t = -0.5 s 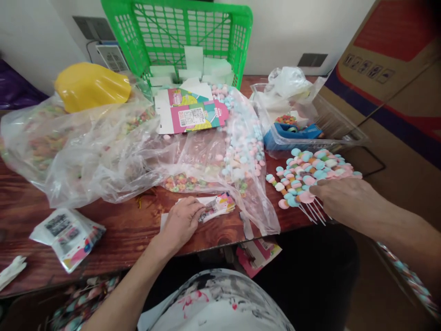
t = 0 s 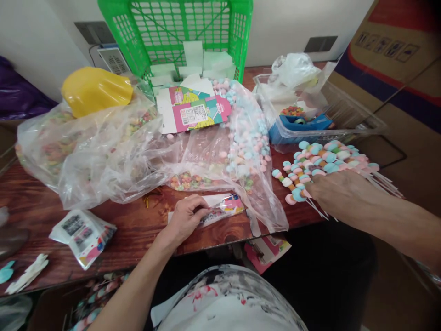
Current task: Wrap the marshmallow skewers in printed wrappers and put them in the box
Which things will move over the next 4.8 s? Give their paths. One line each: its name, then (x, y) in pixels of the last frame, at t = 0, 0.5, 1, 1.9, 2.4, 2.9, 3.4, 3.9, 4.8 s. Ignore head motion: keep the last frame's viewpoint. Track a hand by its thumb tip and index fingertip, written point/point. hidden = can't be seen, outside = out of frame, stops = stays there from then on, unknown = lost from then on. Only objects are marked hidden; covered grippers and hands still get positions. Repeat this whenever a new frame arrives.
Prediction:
pink-blue-pink marshmallow skewer: hidden hidden (252, 214) (236, 215) (232, 219) (237, 230) (237, 236) (234, 245) (225, 257)
printed clear wrapper: (218, 209) (218, 210) (213, 214) (217, 216) (219, 218) (225, 228) (231, 235) (233, 243) (226, 254)
left hand: (209, 209)/(208, 213) (208, 210)/(208, 213) (207, 211)/(206, 214) (213, 216)/(210, 213) (214, 220)/(219, 217) (238, 237)/(232, 234) (255, 254)/(244, 240) (251, 231)/(244, 246) (225, 227)/(228, 242)

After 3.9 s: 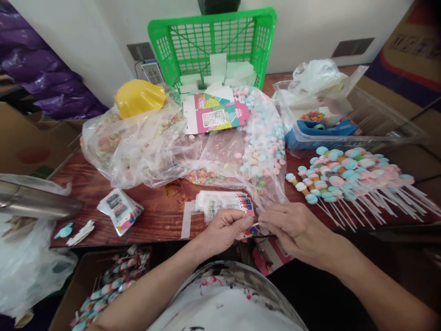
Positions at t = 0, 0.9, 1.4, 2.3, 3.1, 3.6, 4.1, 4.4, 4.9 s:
pink-blue-pink marshmallow skewer: (241, 230) (232, 238) (223, 252) (177, 262) (136, 257) (165, 248) (197, 236) (214, 230) (216, 240)
printed clear wrapper: (240, 230) (232, 238) (221, 255) (176, 265) (136, 260) (164, 251) (196, 237) (214, 230) (216, 242)
left hand: (257, 218)/(251, 234) (235, 213)/(236, 228) (233, 226)/(229, 242) (194, 241)/(191, 249) (142, 230)/(151, 234) (168, 220)/(180, 221) (206, 225)/(214, 232) (221, 224)/(222, 238) (226, 219)/(224, 235)
right hand: (271, 219)/(265, 229) (242, 213)/(236, 214) (234, 215)/(241, 218) (199, 233)/(186, 233) (187, 192)/(187, 195) unknown

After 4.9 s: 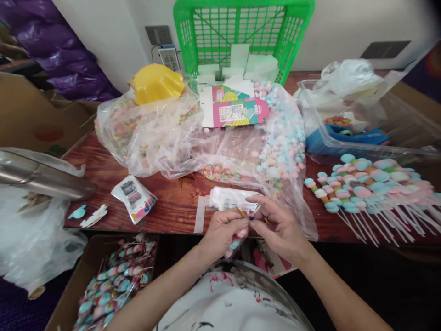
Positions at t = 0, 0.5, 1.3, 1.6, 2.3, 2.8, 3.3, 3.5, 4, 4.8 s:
pink-blue-pink marshmallow skewer: (237, 240) (252, 232) (251, 277) (266, 211) (255, 223) hidden hidden hidden hidden hidden
printed clear wrapper: (236, 242) (252, 232) (251, 277) (268, 211) (254, 221) hidden hidden hidden hidden hidden
gold twist tie: (242, 212) (255, 214) (273, 304) hidden hidden hidden hidden hidden hidden hidden
printed clear wrapper: hidden hidden hidden hidden (245, 213) (245, 213) (255, 204) (258, 203) (260, 199) (255, 200)
left hand: (249, 219)/(244, 235) (264, 224)/(257, 239) (275, 307)/(272, 289) (273, 226)/(264, 219) (259, 232)/(268, 200) (136, 280)/(146, 268) (257, 225)/(266, 218) (248, 223)/(259, 215) (242, 212)/(253, 209) (242, 206)/(242, 210)
right hand: (255, 221)/(248, 201) (264, 226)/(262, 231) (283, 292)/(277, 291) (281, 224)/(276, 226) (259, 218)/(264, 229) (215, 255)/(213, 260) (348, 234)/(336, 230) (363, 227)/(355, 226) (352, 216)/(343, 219) (392, 198)/(384, 204)

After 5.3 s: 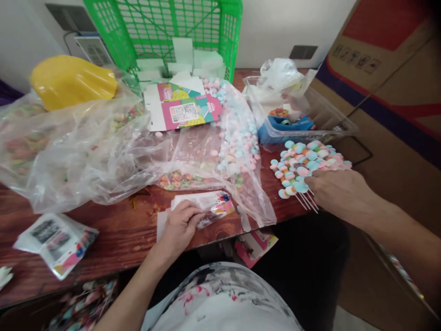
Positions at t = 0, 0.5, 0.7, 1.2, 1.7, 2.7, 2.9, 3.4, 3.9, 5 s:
blue-white-blue marshmallow skewer: hidden (274, 209) (250, 209) (248, 217) (249, 218) (241, 217) (237, 216) (220, 216) (220, 221) (219, 231)
printed clear wrapper: (211, 211) (208, 214) (205, 217) (203, 221) (205, 220) (207, 226) (205, 225) (209, 222) (214, 229) (218, 242)
left hand: (204, 213)/(205, 216) (205, 214)/(201, 217) (205, 214)/(200, 217) (206, 214)/(202, 217) (206, 216)/(201, 219) (206, 221)/(208, 228) (210, 222)/(214, 218) (215, 228)/(215, 214) (238, 236)/(230, 225) (238, 246)/(227, 233)

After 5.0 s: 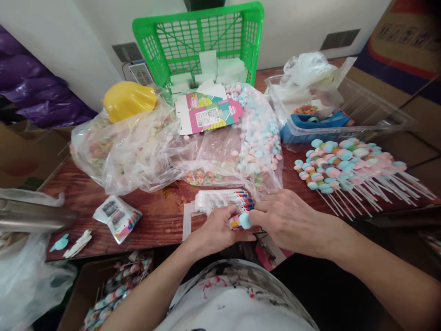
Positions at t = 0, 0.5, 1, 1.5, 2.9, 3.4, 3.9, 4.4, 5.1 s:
blue-white-blue marshmallow skewer: (236, 222) (242, 226) (244, 238) (240, 236) (237, 218) (232, 227) (239, 247) (206, 270) (151, 268)
printed clear wrapper: (232, 224) (237, 227) (238, 244) (235, 238) (237, 218) (232, 227) (239, 252) (203, 277) (148, 272)
left hand: (254, 238)/(243, 226) (266, 245)/(258, 235) (245, 261)/(255, 238) (251, 275)/(240, 252) (234, 208)/(236, 190) (233, 222)/(243, 225) (241, 224)/(242, 233) (227, 244)/(230, 248) (168, 241)/(170, 247)
right hand: (264, 222)/(258, 226) (260, 225)/(262, 228) (268, 217)/(268, 228) (268, 224)/(264, 233) (244, 217)/(241, 219) (238, 220)/(230, 221) (244, 216)/(241, 227) (241, 234)/(221, 236) (171, 232)/(159, 238)

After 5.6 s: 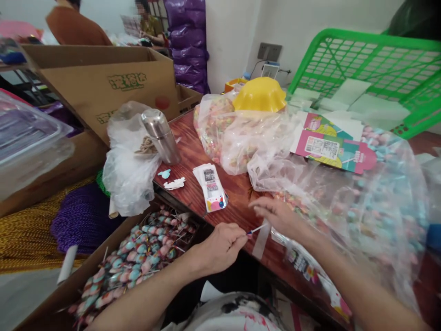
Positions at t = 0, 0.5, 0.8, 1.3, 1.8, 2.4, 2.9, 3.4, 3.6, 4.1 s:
blue-white-blue marshmallow skewer: (237, 242) (231, 239) (232, 238) (240, 249) (252, 239) (253, 232) (289, 244) (321, 261) (321, 260) (345, 285)
printed clear wrapper: (237, 242) (231, 239) (232, 238) (239, 252) (251, 243) (253, 235) (286, 249) (321, 262) (321, 261) (345, 285)
gold twist tie: hidden hidden hidden hidden (275, 197) (275, 196) (293, 225) (324, 238) (322, 238) (353, 262)
bunch of gold twist ties: hidden (253, 181) (259, 197) (261, 197) stops
left hand: (248, 238)/(240, 254) (243, 235)/(235, 254) (246, 236)/(240, 252) (255, 228)/(251, 232) (266, 220)/(261, 222) (265, 212)/(262, 211) (302, 233)/(294, 243) (338, 253)/(318, 268) (337, 254)/(321, 269) (378, 288)/(350, 298)
right hand: (257, 209)/(251, 212) (258, 181)/(251, 175) (263, 196)/(253, 191) (269, 206)/(267, 206) (282, 202)/(270, 199) (281, 202)/(277, 187) (321, 242)/(308, 233) (344, 263)/(335, 250) (340, 262)/(336, 259) (359, 285)/(353, 290)

